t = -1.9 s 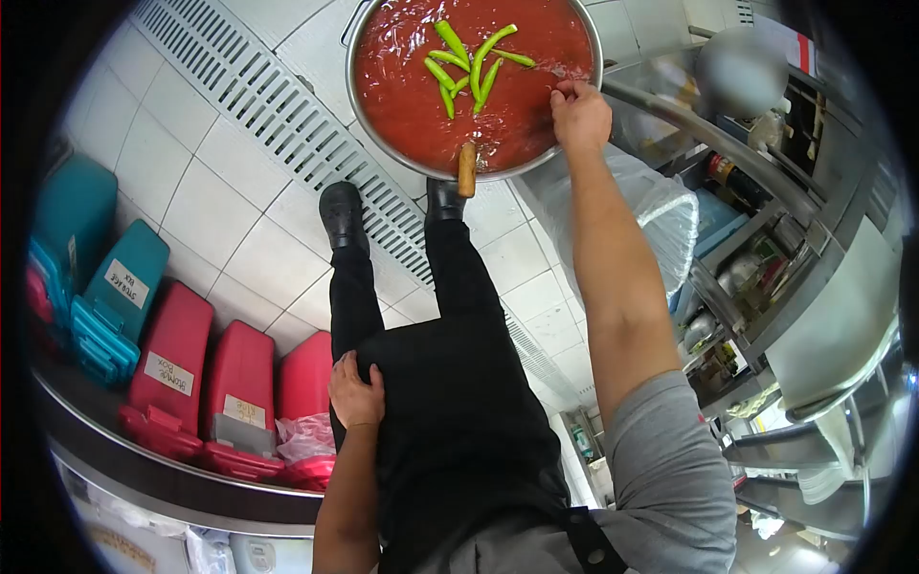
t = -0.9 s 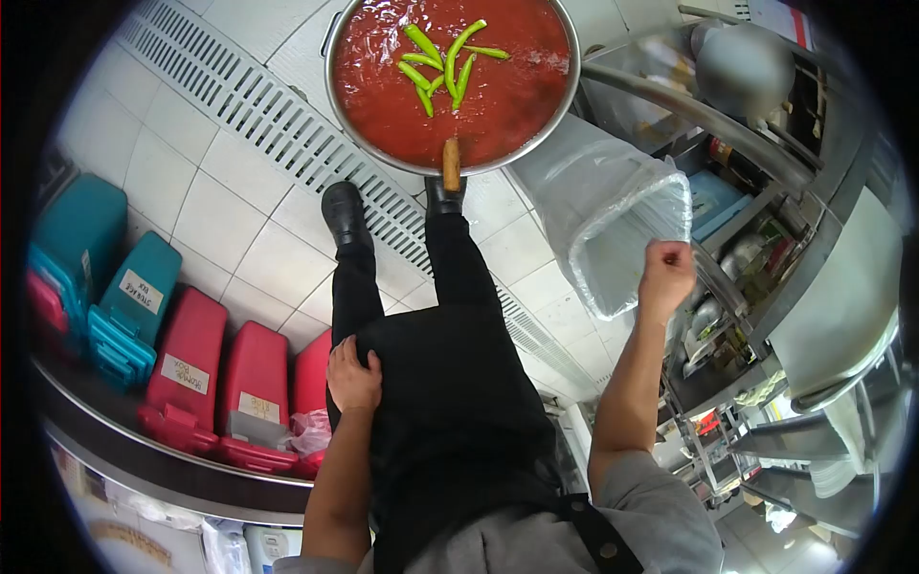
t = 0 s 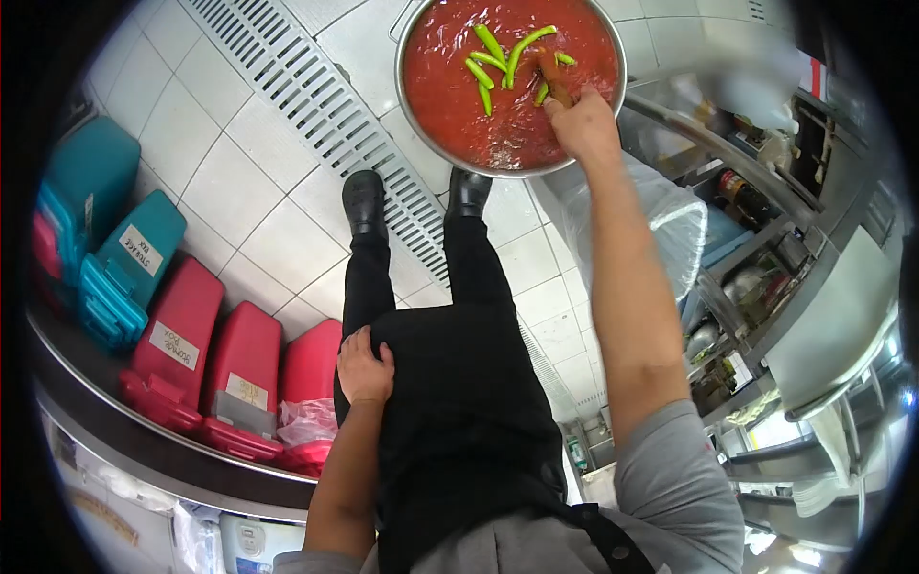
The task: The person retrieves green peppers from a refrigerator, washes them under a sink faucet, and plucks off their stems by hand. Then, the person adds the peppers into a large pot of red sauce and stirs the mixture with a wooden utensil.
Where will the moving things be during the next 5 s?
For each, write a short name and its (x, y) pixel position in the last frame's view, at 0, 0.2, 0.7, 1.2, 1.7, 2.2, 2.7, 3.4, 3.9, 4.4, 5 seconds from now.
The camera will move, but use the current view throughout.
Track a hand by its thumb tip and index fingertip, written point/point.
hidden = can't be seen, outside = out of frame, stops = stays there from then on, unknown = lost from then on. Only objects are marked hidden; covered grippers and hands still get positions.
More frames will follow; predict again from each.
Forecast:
long wooden-handled stirring paddle: (553, 79) (570, 79) (553, 45) (605, 107) (531, 151) (530, 64) (597, 112) (520, 76) (590, 45) (615, 60) (576, 88)
large steel pot of red sauce: (510, 77) (510, 77) (510, 77) (510, 77) (510, 77) (510, 77) (510, 77) (510, 77) (506, 68) (500, 57) (491, 30)
left hand: (379, 344)/(362, 326) (380, 345)/(362, 328) (378, 345)/(361, 329) (379, 345)/(362, 328) (378, 344)/(362, 328) (378, 341)/(363, 323) (381, 342)/(366, 325) (487, 191)/(488, 193) (456, 142)/(480, 119) (439, 119)/(461, 97) (397, 79)/(424, 60)
right hand: (546, 106)/(571, 97) (590, 118)/(604, 103) (596, 75)/(574, 52) (627, 143)/(621, 123) (548, 193)/(544, 160) (572, 89)/(538, 64) (619, 153)/(606, 118) (553, 108)/(534, 86) (623, 74)/(604, 46) (642, 87)/(630, 60) (595, 126)/(585, 85)

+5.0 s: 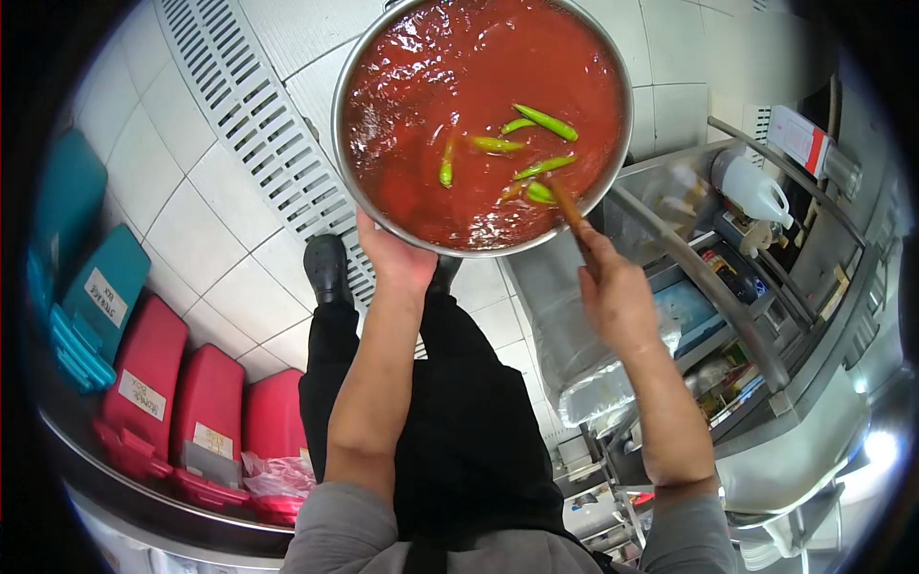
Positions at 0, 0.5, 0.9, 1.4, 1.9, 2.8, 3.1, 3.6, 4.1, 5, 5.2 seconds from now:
long wooden-handled stirring paddle: (570, 212) (536, 73) (620, 131) (489, 190) (584, 90) (502, 104) (596, 140) (463, 210) (591, 120) (506, 104) (578, 117)
left hand: (362, 190)/(397, 160) (339, 171)/(394, 147) (336, 384)/(314, 358) (355, 442)/(321, 416) (354, 436)/(332, 417) (357, 435)/(338, 417) stops
right hand: (583, 272)/(582, 222) (599, 126)/(561, 83) (643, 186)/(633, 143) (512, 255)/(501, 202) (625, 139)/(606, 99) (564, 155)/(528, 111) (625, 192)/(608, 146) (495, 263)/(480, 214) (622, 177)/(604, 125) (565, 157)/(527, 112) (610, 162)/(588, 118)

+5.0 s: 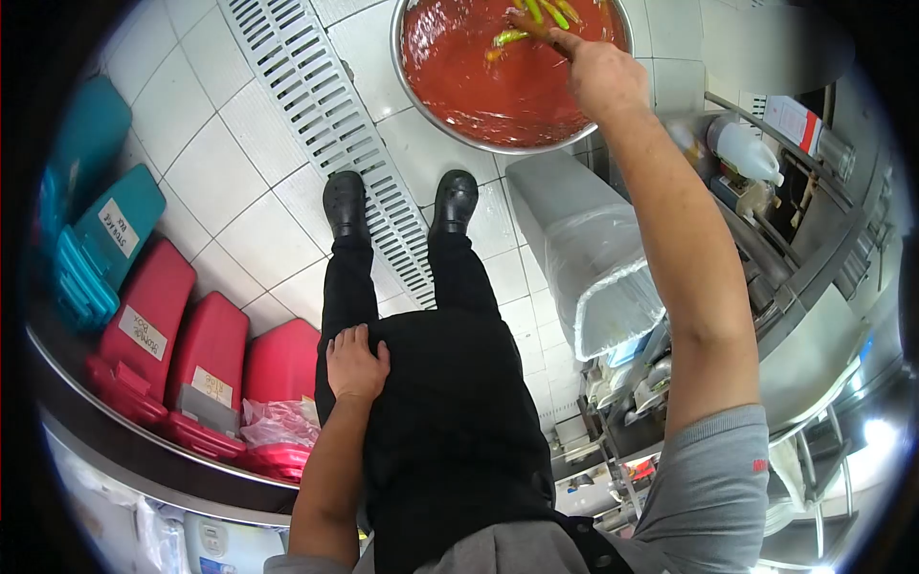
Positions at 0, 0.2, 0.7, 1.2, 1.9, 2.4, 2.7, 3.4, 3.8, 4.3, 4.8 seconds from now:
long wooden-handled stirring paddle: (536, 30) (588, 49) (520, 124) (582, 52) (513, 62) (601, 90) (599, 134) (547, 24) (595, 112) (538, 38) (586, 127)
right hand: (580, 67)/(550, 38) (613, 81)/(595, 52) (540, 166)/(530, 136) (595, 82)/(592, 58) (537, 95)/(525, 72) (613, 124)/(612, 96) (624, 193)/(622, 157) (581, 59)/(557, 31) (610, 145)/(595, 116) (576, 76)/(548, 43) (598, 164)/(592, 136)

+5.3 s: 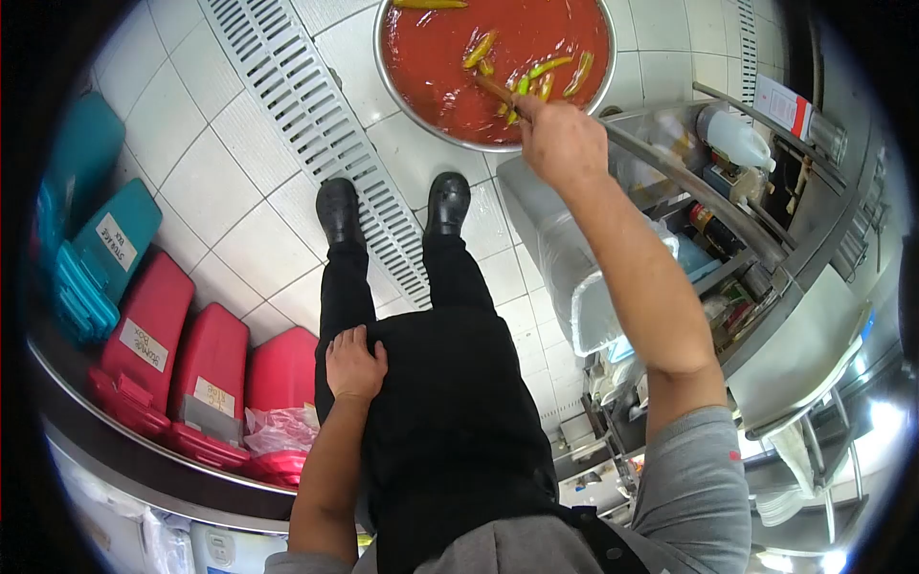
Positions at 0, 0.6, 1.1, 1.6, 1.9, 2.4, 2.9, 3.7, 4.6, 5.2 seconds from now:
long wooden-handled stirring paddle: (497, 90) (592, 87) (589, 160) (590, 173) (588, 159) (620, 111) (577, 60) (494, 56) (527, 134) (542, 34)
right hand: (524, 122)/(517, 100) (603, 119)/(603, 96) (610, 204)/(602, 179) (629, 268)/(623, 230) (638, 291)/(632, 249) (669, 234)/(677, 191) (617, 104)/(598, 72) (529, 92)/(499, 57) (545, 167)/(525, 125) (558, 58)/(557, 40)

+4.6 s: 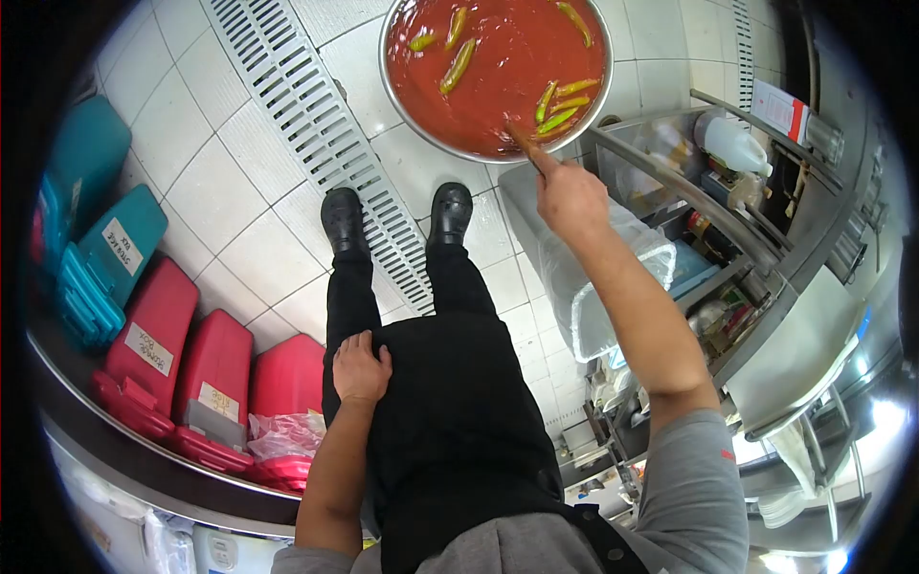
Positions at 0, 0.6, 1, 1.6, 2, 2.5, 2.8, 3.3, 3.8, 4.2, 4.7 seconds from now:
long wooden-handled stirring paddle: (527, 146) (541, 48) (573, 112) (512, 68) (569, 76) (488, 114) (515, 50) (586, 97) (609, 139) (616, 136) (622, 132)
right hand: (545, 178)/(525, 137) (556, 72)/(555, 54) (581, 149)/(578, 123) (525, 102)/(513, 74) (584, 113)/(579, 85) (510, 150)/(497, 120) (536, 76)/(526, 50) (595, 124)/(598, 99) (622, 201)/(618, 173) (627, 211)/(627, 179) (635, 244)/(641, 200)

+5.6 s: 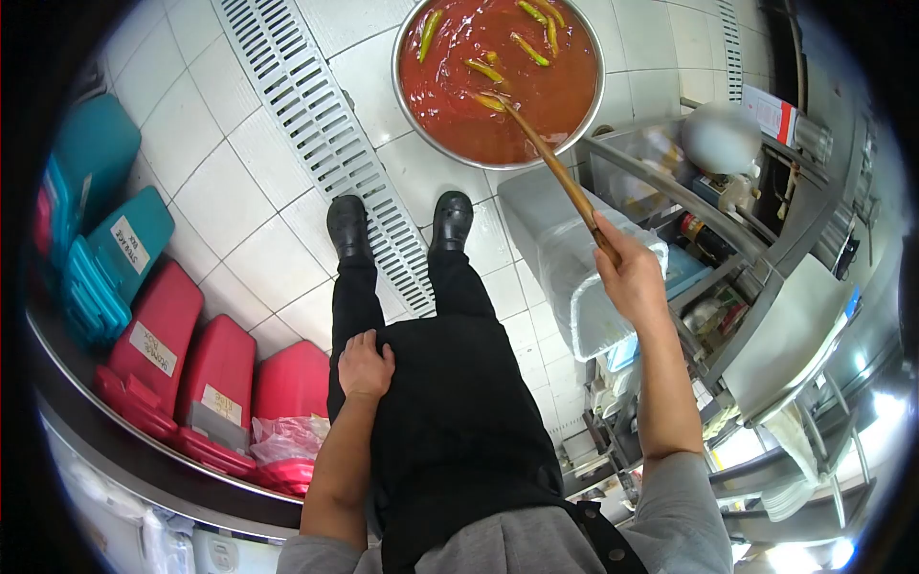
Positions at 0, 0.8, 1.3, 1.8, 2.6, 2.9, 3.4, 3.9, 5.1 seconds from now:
long wooden-handled stirring paddle: (557, 169) (528, 56) (581, 119) (507, 141) (572, 77) (568, 145) (522, 123) (568, 133) (567, 164)
right hand: (597, 255)/(597, 214) (546, 82)/(533, 61) (592, 140)/(592, 125) (524, 169)/(519, 147) (592, 100)/(583, 81) (577, 168)/(573, 148) (520, 140)/(520, 133) (580, 192)/(577, 170) (616, 259)/(619, 220)

